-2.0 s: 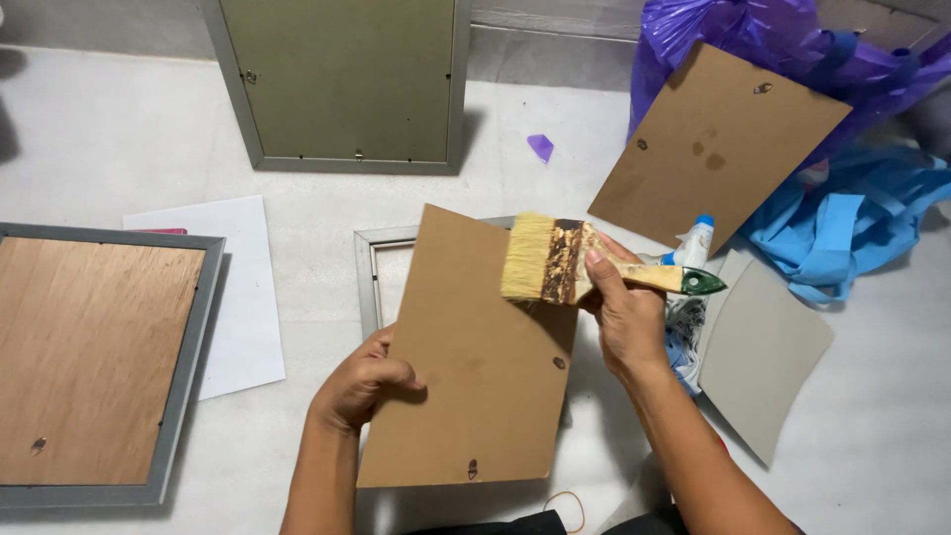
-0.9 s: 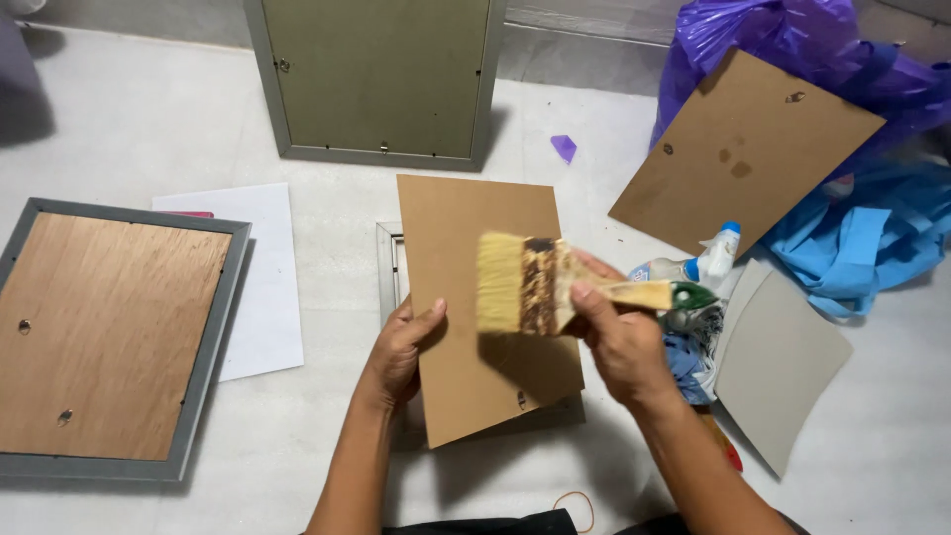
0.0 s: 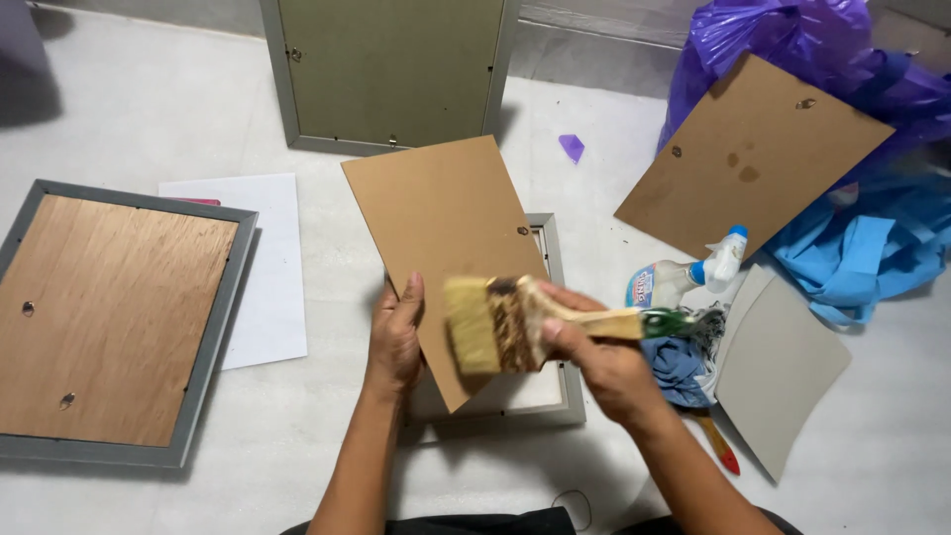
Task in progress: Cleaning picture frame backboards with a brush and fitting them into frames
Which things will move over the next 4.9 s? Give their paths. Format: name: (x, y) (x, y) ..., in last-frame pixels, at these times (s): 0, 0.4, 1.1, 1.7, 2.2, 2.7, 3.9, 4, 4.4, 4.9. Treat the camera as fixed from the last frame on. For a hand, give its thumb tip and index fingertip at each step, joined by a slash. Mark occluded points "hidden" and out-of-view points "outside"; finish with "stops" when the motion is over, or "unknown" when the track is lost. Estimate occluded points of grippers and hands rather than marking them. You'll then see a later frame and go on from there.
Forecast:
brown frame backboard with metal hangers: (446, 260) (420, 248) (422, 249) (460, 269) (477, 279) (515, 189) (410, 245) (417, 247) (462, 254) (442, 266)
wide paintbrush with green-tipped handle: (542, 324) (621, 274) (625, 274) (619, 334) (609, 333) (627, 357) (632, 290) (617, 289) (514, 346) (609, 278)
left hand: (414, 271)/(426, 263) (356, 266)/(364, 248) (353, 266)/(363, 251) (357, 266)/(371, 248) (378, 265)/(384, 250) (352, 260)/(379, 232) (331, 287)/(347, 266) (340, 284)/(355, 263) (382, 268)/(415, 253) (362, 268)/(394, 260)
right hand: (544, 324)/(540, 279) (608, 274)/(617, 243) (619, 277)/(618, 255) (588, 282)/(568, 291) (565, 302)/(565, 321) (577, 311)/(576, 335) (686, 241)/(656, 232) (670, 246)/(638, 242) (502, 348)/(503, 302) (593, 271)/(601, 242)

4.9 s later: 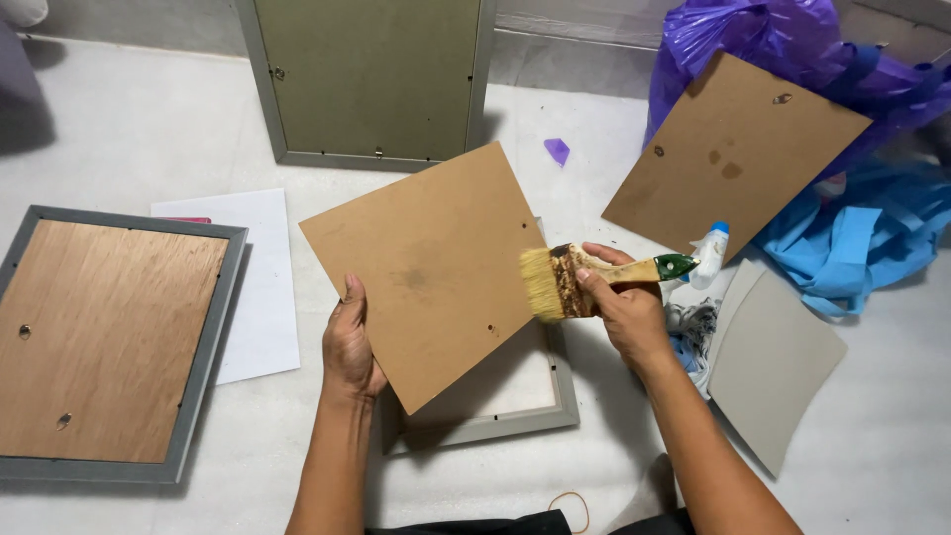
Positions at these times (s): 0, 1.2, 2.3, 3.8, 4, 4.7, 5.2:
brown frame backboard with metal hangers: (428, 273) (445, 310) (435, 246) (435, 228) (424, 257) (476, 285) (460, 294)
wide paintbrush with green-tipped handle: (591, 278) (607, 325) (535, 317) (539, 363) (541, 362) (537, 317) (624, 271)
left hand: (349, 279)/(381, 270) (266, 295)/(330, 283) (418, 299)/(418, 296) (404, 300)/(404, 282) (376, 294)/(376, 272) (439, 292)/(463, 296) (417, 302)/(420, 287)
right hand: (576, 272)/(582, 243) (583, 278)/(577, 282) (519, 326)/(527, 275) (530, 310)/(538, 323) (526, 316)/(531, 326) (526, 309)/(530, 268) (611, 259)/(628, 236)

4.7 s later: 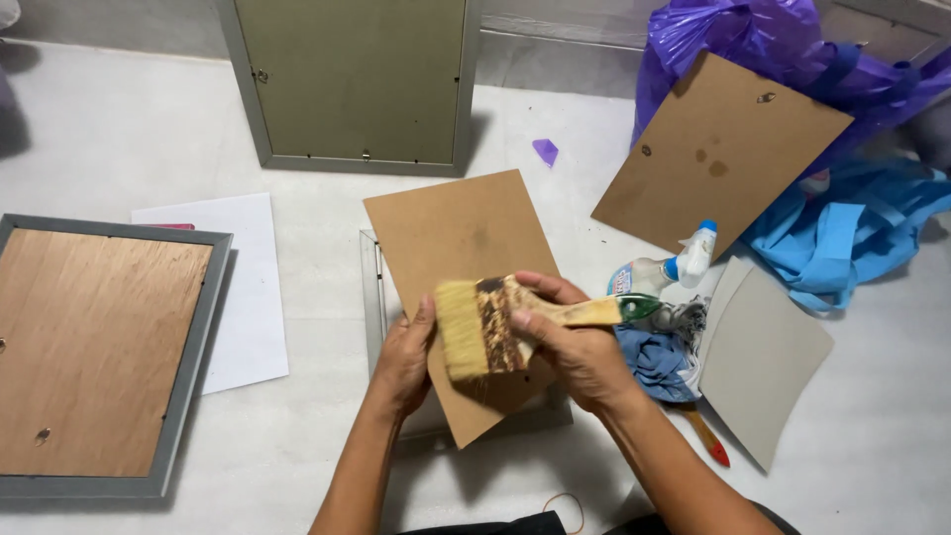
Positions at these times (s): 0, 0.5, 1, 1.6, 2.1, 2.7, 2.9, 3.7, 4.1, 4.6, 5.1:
brown frame backboard with metal hangers: (465, 290) (449, 299) (487, 342) (496, 360) (474, 371) (496, 350) (461, 330) (372, 293) (419, 340) (432, 337) (403, 317)
wide paintbrush with green-tipped handle: (526, 321) (611, 273) (568, 286) (626, 267) (631, 265) (488, 365) (480, 363) (609, 358) (606, 370) stops
left hand: (428, 297)/(452, 300) (406, 308)/(409, 293) (443, 327)/(444, 311) (453, 342)/(450, 306) (422, 372)/(429, 317) (413, 295)/(427, 290) (390, 290)/(415, 279) (258, 286)/(280, 275) (323, 292)/(343, 291) (356, 297)/(369, 297) (327, 302)/(327, 289)
right hand: (514, 313)/(518, 272) (598, 261)/(615, 238) (543, 302)/(553, 274) (576, 270)/(602, 248) (601, 273)/(622, 267) (469, 380)/(463, 342) (476, 390)/(463, 349) (609, 356)/(624, 349) (598, 338)/(611, 328) (551, 355)/(546, 346) (550, 354)/(549, 344)

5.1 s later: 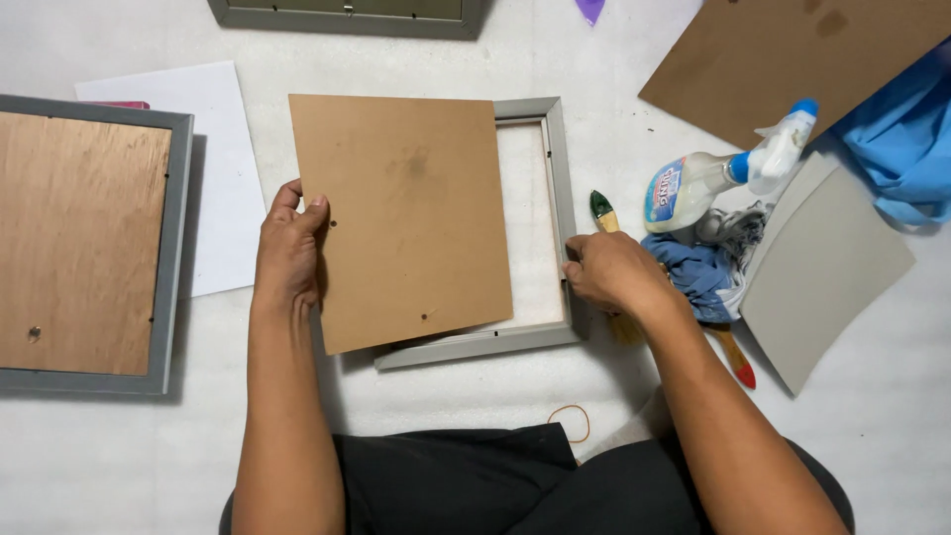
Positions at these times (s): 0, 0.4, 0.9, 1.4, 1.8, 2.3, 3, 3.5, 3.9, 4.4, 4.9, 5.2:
brown frame backboard with metal hangers: (406, 218) (422, 226) (430, 225) (494, 120) (445, 127) (406, 193) (441, 255) (446, 271) stops
left hand: (316, 200)/(315, 184) (333, 205)/(330, 190) (338, 202)/(337, 189) (357, 181)/(295, 144) (525, 275)/(526, 263) (324, 213)/(306, 184) (351, 268)/(354, 258) (361, 276)/(359, 286) stops
right hand: (574, 266)/(573, 252) (575, 267)/(573, 255) (566, 265)/(569, 244) (560, 227)/(561, 223) (497, 278)/(506, 209) (575, 223)/(589, 188) (552, 283)/(535, 253) (547, 290)/(538, 263) (545, 287)/(536, 259) stops

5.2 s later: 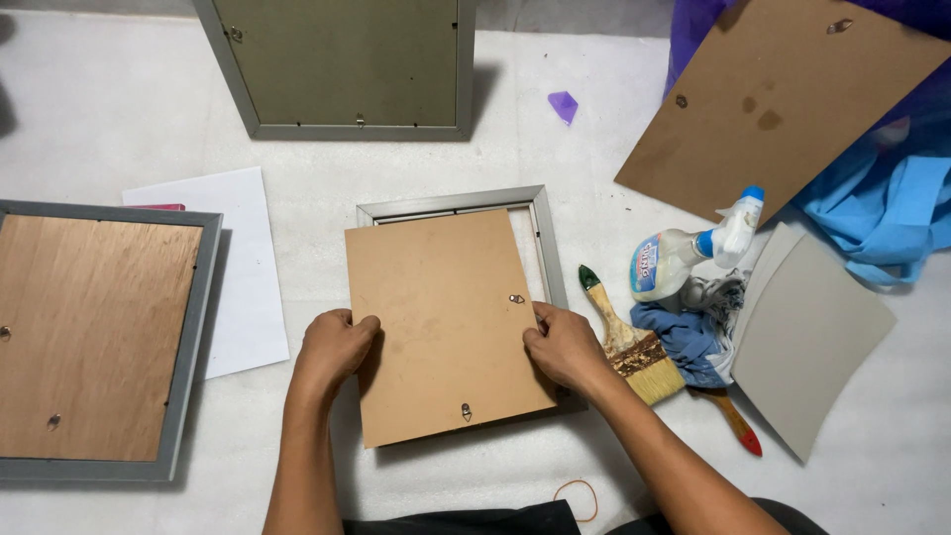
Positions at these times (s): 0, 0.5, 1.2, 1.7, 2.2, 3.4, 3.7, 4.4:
brown frame backboard with metal hangers: (449, 325) (427, 298) (239, 251) (240, 246) (238, 256) stops
empty gray picture frame: (468, 312) (468, 312) (468, 294) (477, 303) (491, 325) (498, 340) (504, 345) (502, 351)
left hand: (368, 334)/(368, 342) (345, 276)/(347, 306) (175, 298)/(192, 306) (263, 273)/(165, 283) (412, 284)/(378, 276) (418, 283)/(395, 282) (420, 287)/(401, 294) (419, 289)/(408, 302)
right hand: (533, 336)/(531, 312) (524, 308)/(519, 291) (505, 404)/(496, 391) (524, 404)/(517, 398) (533, 437)/(525, 428) (558, 285)/(593, 279) (569, 278)/(591, 264) (573, 281)/(591, 283)

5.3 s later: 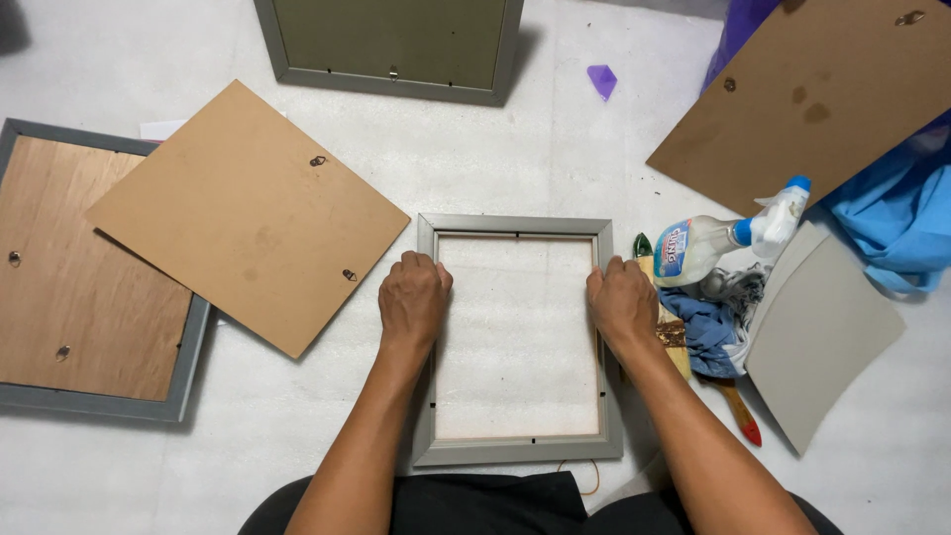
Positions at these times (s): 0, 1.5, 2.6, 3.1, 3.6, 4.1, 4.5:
empty gray picture frame: (517, 336) (518, 337) (514, 331) (513, 332) (506, 326) stops
left hand: (437, 266)/(426, 276) (436, 268)/(429, 275) (444, 287)/(418, 256) (445, 288)/(419, 255) (438, 269)/(416, 261) stops
right hand: (596, 271)/(612, 273) (599, 272)/(612, 278) (525, 232)/(526, 217) (520, 237)/(522, 217) (426, 428)/(437, 411) (411, 404)/(440, 408) (416, 405)/(439, 412)

